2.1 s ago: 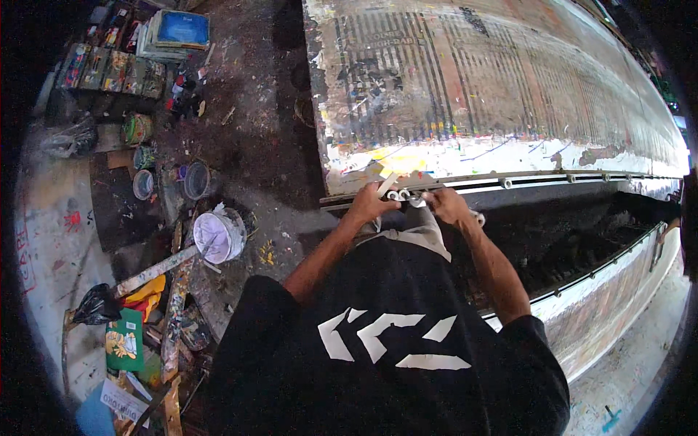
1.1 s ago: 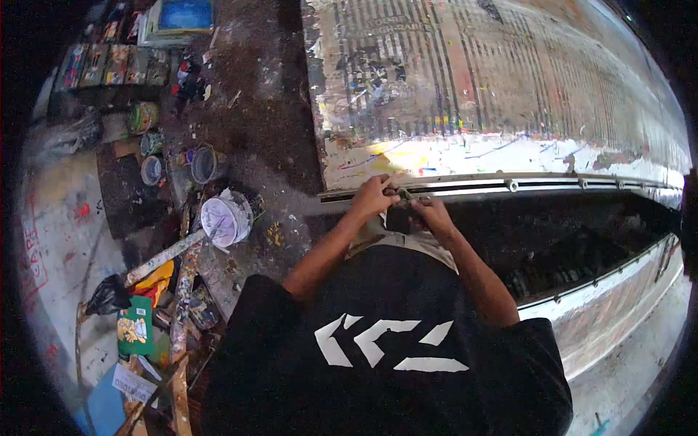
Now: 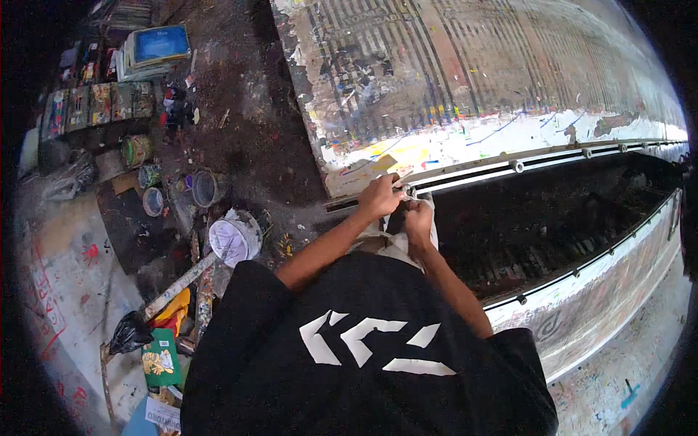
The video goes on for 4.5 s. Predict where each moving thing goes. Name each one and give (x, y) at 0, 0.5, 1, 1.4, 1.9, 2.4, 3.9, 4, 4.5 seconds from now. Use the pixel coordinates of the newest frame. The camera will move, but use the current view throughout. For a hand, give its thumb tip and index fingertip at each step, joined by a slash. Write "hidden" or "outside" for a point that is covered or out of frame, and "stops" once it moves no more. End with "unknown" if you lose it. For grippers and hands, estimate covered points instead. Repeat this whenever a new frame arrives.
metal adjustable wrench: (417, 218) (413, 215) (439, 180) (431, 160) (437, 179) (460, 183) (516, 172) stops
flat white spacer strip: (393, 180) (389, 180) (389, 190) (389, 192) (388, 188) (371, 183) (443, 176) stops
left hand: (402, 194)/(392, 179) (397, 195)/(391, 182) (413, 204)/(393, 187) (413, 196)/(391, 187) (406, 199)/(390, 186) (393, 190)/(382, 184) (482, 173)/(479, 155) stops
right hand: (406, 202)/(403, 204) (410, 198)/(403, 208) (417, 185)/(429, 181) (414, 187)/(420, 181) (415, 190)/(419, 186) (432, 181)/(439, 188) (503, 167)/(509, 158) stops

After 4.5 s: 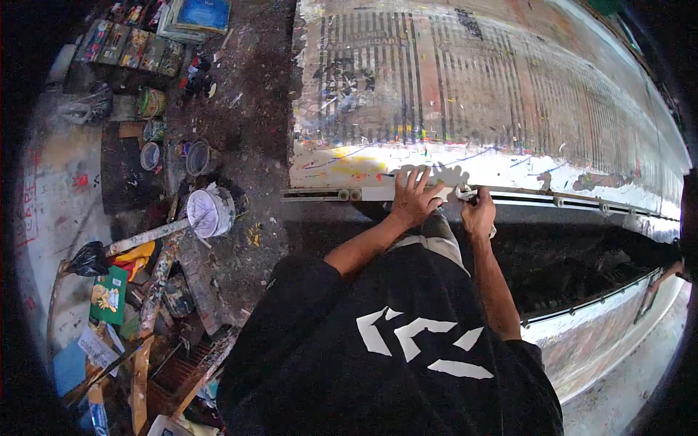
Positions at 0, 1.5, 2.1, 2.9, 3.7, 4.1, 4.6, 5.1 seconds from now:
metal adjustable wrench: (476, 209) (486, 217) (481, 218) (491, 210) (469, 220) (464, 223) (532, 217) (548, 210)
flat white spacer strip: (400, 194) (408, 195) (409, 197) (410, 193) (451, 188) (446, 186) (473, 164) (498, 198)
left hand: (441, 202)/(443, 183) (441, 204)/(441, 185) (439, 204)/(441, 187) (437, 199)/(437, 178) (455, 200)/(460, 196) (452, 198)/(457, 190) (483, 169)/(473, 156) (516, 208)/(522, 190)
right hand: (469, 204)/(478, 191) (484, 199)/(484, 209) (484, 200)/(482, 215) (471, 201)/(473, 205) (461, 215)/(461, 213) (457, 215)/(453, 219) (526, 207)/(525, 212) (543, 209)/(550, 203)

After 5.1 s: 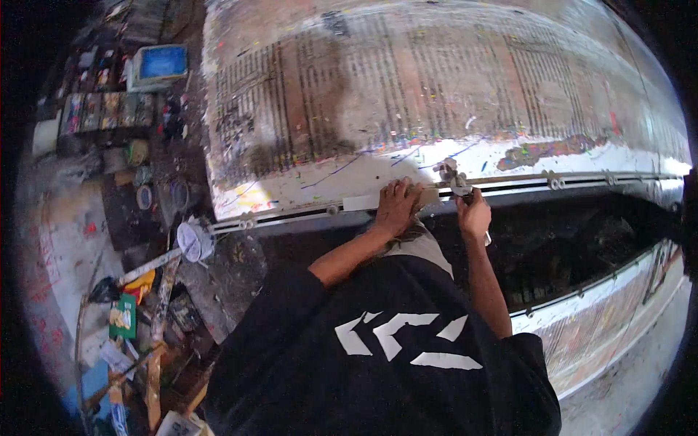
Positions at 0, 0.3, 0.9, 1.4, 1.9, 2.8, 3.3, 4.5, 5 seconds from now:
metal adjustable wrench: (467, 198) (459, 201) (455, 202) (452, 201) (458, 202) (468, 204) (462, 217) (529, 215) (547, 195)
flat white spacer strip: (388, 199) (383, 201) (383, 201) (386, 201) (388, 201) (432, 188) (433, 187) (433, 182) (481, 186)
left hand: (416, 205)/(419, 185) (417, 205)/(417, 185) (420, 204)/(418, 183) (417, 204)/(417, 184) (415, 203)/(418, 186) (439, 206)/(440, 189) (434, 199)/(438, 190) (462, 175)/(452, 167) (507, 192)/(506, 175)
right hand: (457, 199)/(469, 188) (446, 198)/(458, 189) (448, 198)/(452, 190) (446, 199)/(455, 185) (452, 190)/(456, 192) (448, 198)/(448, 199) (443, 206)/(444, 207) (524, 192)/(525, 197) (537, 187)/(545, 180)

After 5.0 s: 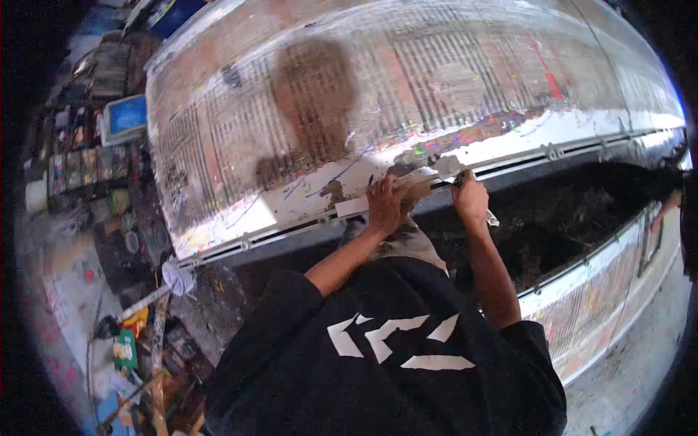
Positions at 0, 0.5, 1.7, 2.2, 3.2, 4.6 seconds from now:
metal adjustable wrench: (470, 193) (467, 187) (474, 191) (473, 195) (506, 200) (457, 196)
right hand: (454, 186)/(465, 176) (458, 178)/(465, 174) (469, 195)/(471, 184) (466, 198)/(469, 194) (493, 186)/(487, 195) (455, 185)/(447, 200)

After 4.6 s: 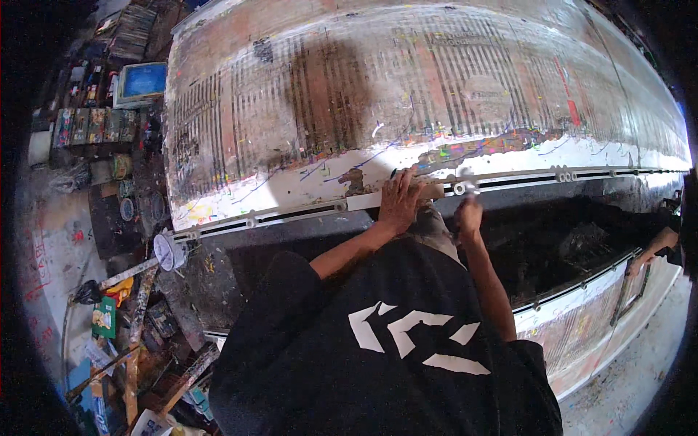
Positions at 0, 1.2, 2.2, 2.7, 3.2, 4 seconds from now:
metal adjustable wrench: (469, 203) (468, 205) (465, 202) (436, 226) (472, 212) (541, 179)
flat white spacer strip: (393, 198) (390, 198) (427, 184) (428, 186) (413, 176) (488, 183)
left hand: (422, 201)/(423, 181) (418, 201)/(420, 183) (443, 198)/(443, 185) (439, 197)/(446, 193) (427, 179)/(417, 171) (508, 189)/(506, 172)
right hand: (468, 192)/(458, 206) (476, 192)/(465, 209) (452, 195)/(455, 206) (434, 210)/(426, 218) (477, 199)/(462, 211) (541, 188)/(541, 165)

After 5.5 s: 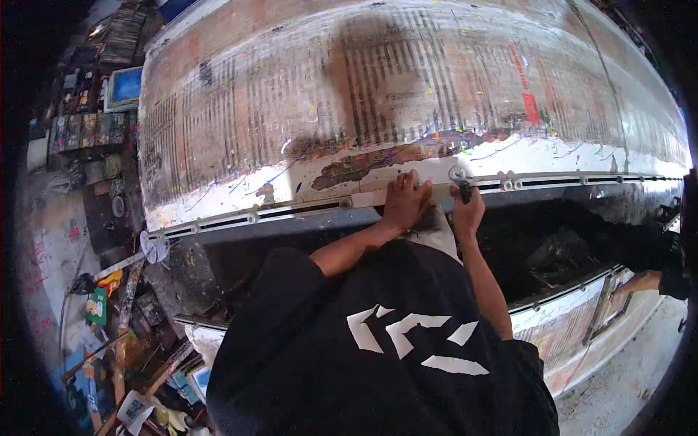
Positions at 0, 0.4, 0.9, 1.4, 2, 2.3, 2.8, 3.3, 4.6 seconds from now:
metal adjustable wrench: (465, 193) (481, 215) (493, 199) (492, 193) (490, 193) (482, 201) (459, 225) (483, 207) (520, 190)
flat white spacer strip: (401, 196) (396, 197) (398, 198) (397, 198) (398, 199) (397, 200) (397, 197) (399, 189) (497, 186)
left hand: (428, 200)/(428, 182) (428, 202)/(427, 182) (427, 202)/(426, 183) (426, 203)/(425, 184) (423, 204)/(424, 185) (423, 204)/(424, 184) (424, 201)/(425, 181) (423, 189)/(419, 170) (512, 194)/(509, 176)
right hand: (456, 190)/(462, 185) (485, 195)/(477, 212) (470, 188)/(483, 198) (465, 191)/(478, 198) (463, 189)/(475, 195) (459, 196)/(466, 206) (457, 204)/(452, 222) (489, 191)/(479, 207) (522, 186)/(517, 195)

